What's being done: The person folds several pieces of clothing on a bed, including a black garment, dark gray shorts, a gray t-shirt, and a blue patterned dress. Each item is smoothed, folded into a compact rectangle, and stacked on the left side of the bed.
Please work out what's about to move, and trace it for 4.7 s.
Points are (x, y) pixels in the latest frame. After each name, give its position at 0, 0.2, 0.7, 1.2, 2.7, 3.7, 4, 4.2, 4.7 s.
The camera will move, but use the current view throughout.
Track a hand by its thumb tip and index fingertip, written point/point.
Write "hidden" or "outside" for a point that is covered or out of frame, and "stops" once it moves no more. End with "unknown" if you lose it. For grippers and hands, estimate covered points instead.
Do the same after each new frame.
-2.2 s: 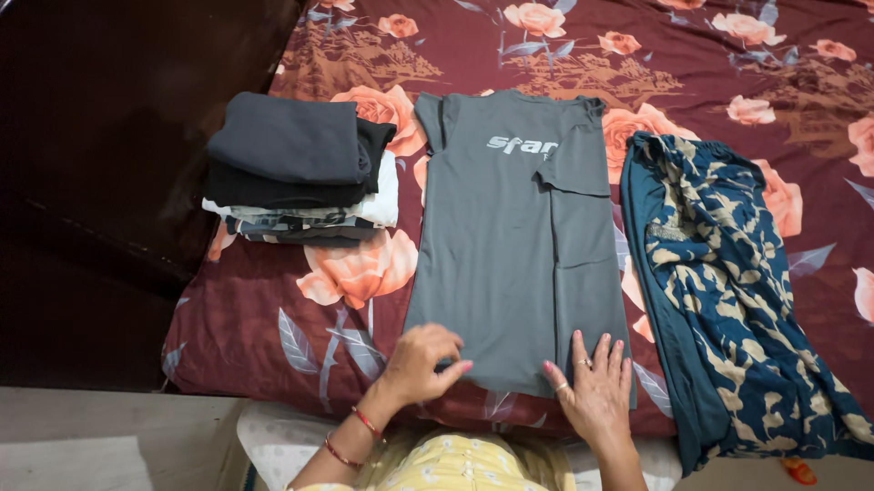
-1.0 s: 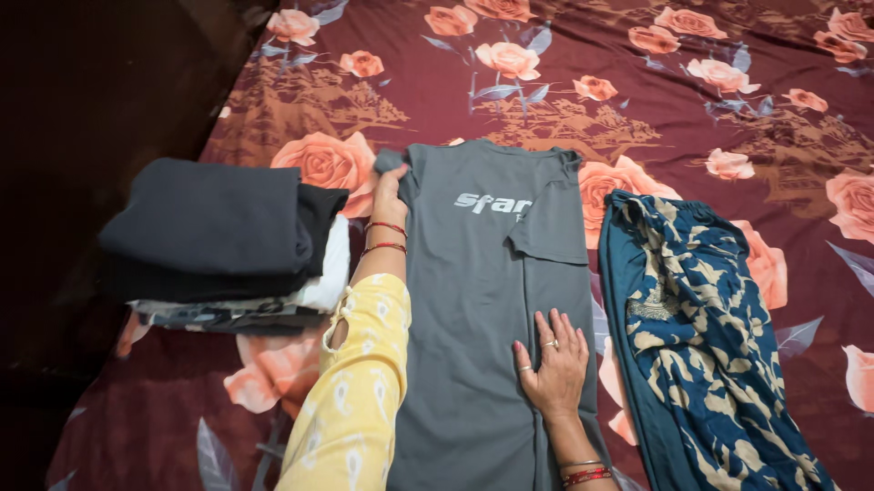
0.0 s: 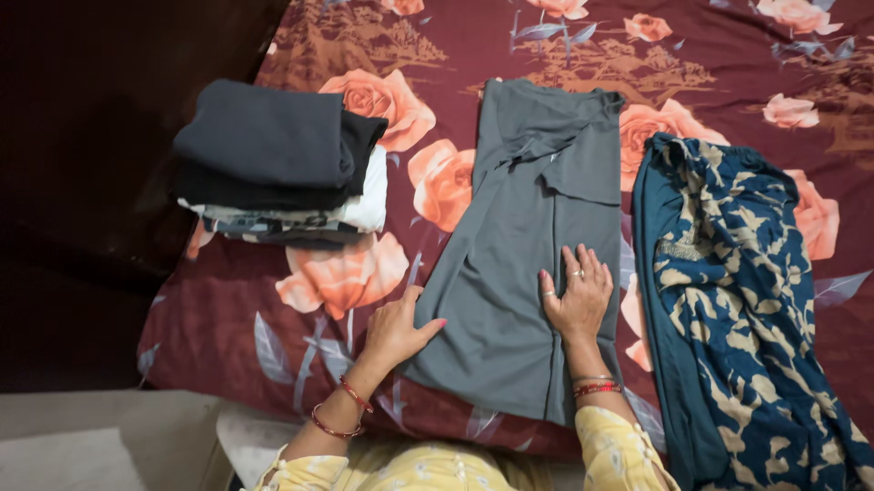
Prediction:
gray t-shirt: (535, 252) (540, 250) (537, 254) (540, 253) (542, 226) (546, 234) (545, 241) stops
left hand: (443, 319)/(421, 286) (467, 358)/(464, 323) (502, 397)/(506, 366) (508, 271)/(493, 227) (496, 265)/(485, 235) (492, 262)/(482, 232) (501, 271)/(488, 230) (501, 313)/(496, 251) (477, 423)/(499, 355)
right hand: (543, 272)/(567, 248) (543, 273)/(566, 251) (541, 273)/(564, 251) (569, 181)/(587, 172) (492, 168)/(486, 154) (468, 179)/(481, 151) (488, 228)/(491, 202) (521, 270)/(520, 241) (529, 365)/(544, 321)

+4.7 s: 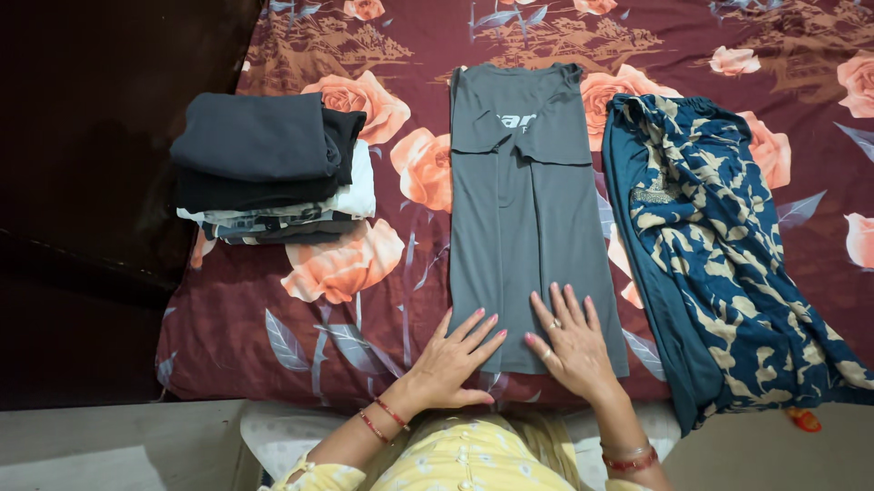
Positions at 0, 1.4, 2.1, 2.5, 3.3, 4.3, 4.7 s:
gray t-shirt: (526, 218) (526, 223) (522, 240) (522, 209) (517, 210) (510, 216) (508, 229)
left hand: (489, 399)/(500, 331) (448, 359)/(461, 340) (439, 384)/(460, 373) (461, 260)/(461, 257) (517, 303)/(509, 257) (426, 325)/(440, 314) (419, 305)/(431, 290)
right hand: (530, 337)/(538, 293) (630, 388)/(596, 344) (617, 393)/(595, 372) (603, 269)/(602, 260) (528, 299)/(528, 263) (602, 335)/(578, 308) (604, 317)/(592, 301)

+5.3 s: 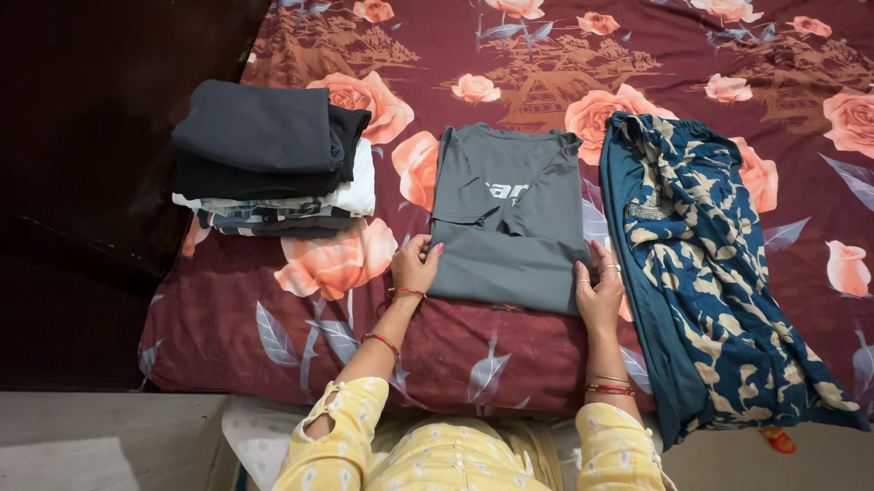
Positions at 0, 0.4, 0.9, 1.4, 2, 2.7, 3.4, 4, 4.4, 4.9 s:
gray t-shirt: (507, 222) (508, 221) (511, 214) (510, 212) (508, 210) (510, 213) (492, 292) (489, 251) (490, 255) (490, 245)
left hand: (441, 245)/(430, 239) (441, 239)/(434, 236) (446, 218)/(437, 214) (446, 220)/(433, 211) (485, 229)/(465, 192) (449, 286)/(446, 243) (398, 368)/(418, 352) (433, 213)/(414, 199) (428, 229)/(413, 211) (487, 251)/(479, 212)
right hand: (579, 263)/(595, 241) (583, 263)/(597, 238) (585, 240)/(601, 225) (582, 232)/(598, 219) (523, 236)/(536, 206) (541, 307)/(551, 255) (581, 377)/(558, 355) (553, 219)/(567, 209) (553, 239)/(571, 221) (487, 234)/(488, 206)

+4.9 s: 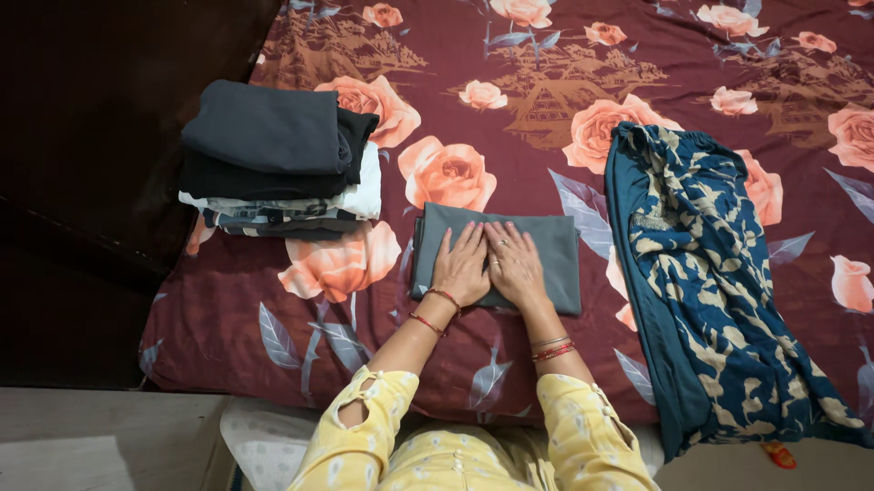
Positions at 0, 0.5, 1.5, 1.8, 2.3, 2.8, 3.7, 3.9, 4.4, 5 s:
gray t-shirt: (496, 259) (494, 264) (511, 267) (499, 249) (487, 285) (484, 292) (286, 91) (278, 154) (285, 148) (268, 138)
left hand: (492, 265)/(485, 226) (448, 239)/(427, 210) (451, 269)/(440, 264) (424, 277)/(431, 263) (425, 289)/(425, 279) (426, 293)/(426, 282) (192, 72)/(172, 57) (225, 133)/(187, 134) (285, 128)/(245, 87) (314, 150)/(259, 110)
right hand: (493, 248)/(494, 219) (545, 238)/(574, 217) (456, 294)/(470, 241) (470, 238)/(468, 227) (551, 274)/(542, 263) (571, 279)/(565, 273) (384, 130)/(389, 104) (350, 176)/(358, 164) (353, 181)/(365, 159) (541, 249)/(576, 220)

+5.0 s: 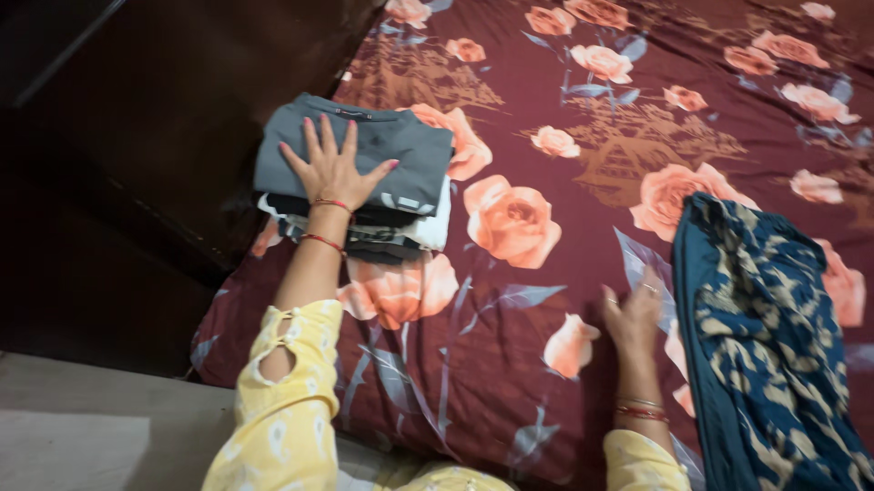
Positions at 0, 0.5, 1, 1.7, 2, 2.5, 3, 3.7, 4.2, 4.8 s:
blue dress with cream floral pattern: (772, 348) (772, 348) (793, 362) (680, 377) (674, 382) (672, 376) (627, 365) (612, 364) (620, 377) (612, 395)
left hand: (397, 165)/(350, 120) (537, 273)/(514, 217) (545, 306)/(522, 257) (528, 305)/(526, 262) (522, 301)/(525, 281) (540, 332)/(548, 321) (453, 286)/(463, 275) (429, 285)/(435, 293) (512, 341)/(461, 290) (513, 398)/(503, 360)
right hand: (606, 290)/(649, 265) (698, 327)/(738, 318) (720, 307)/(736, 312) (512, 330)/(508, 328) (563, 341)/(575, 318) (605, 347)/(598, 322) (513, 388)/(502, 344) (671, 329)/(670, 303) (675, 361)/(740, 321) (652, 361)/(661, 344)

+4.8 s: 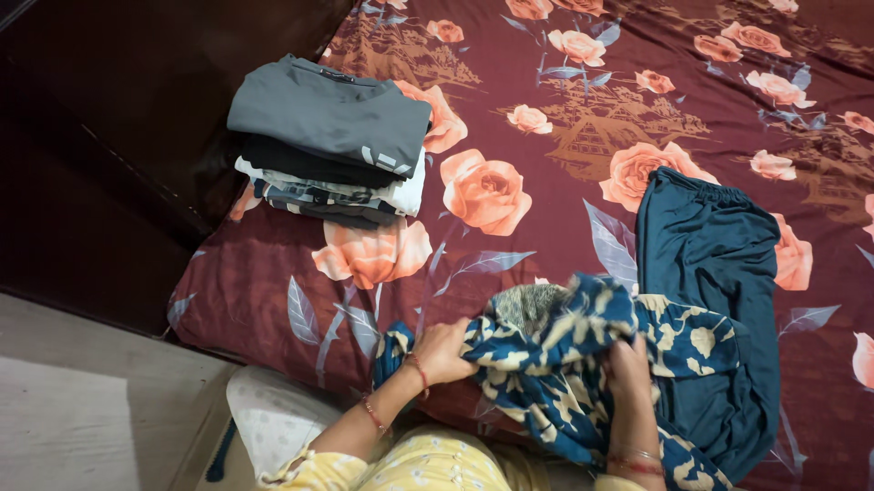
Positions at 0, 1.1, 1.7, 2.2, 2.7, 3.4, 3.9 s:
blue dress with cream floral pattern: (567, 361) (538, 310) (602, 179) (602, 171) (564, 185) (568, 231) (557, 246)
left hand: (475, 363)/(468, 328) (449, 159)/(475, 124) (526, 258)/(501, 219) (499, 216)/(489, 201) (432, 260)/(425, 246) (417, 315)/(412, 299) (411, 363)/(394, 326)
right hand: (606, 336)/(616, 321) (733, 273)/(727, 245) (573, 302)/(609, 277) (620, 283)/(674, 287) (618, 283)/(677, 293) (705, 390)/(728, 379) (678, 412)/(692, 404)

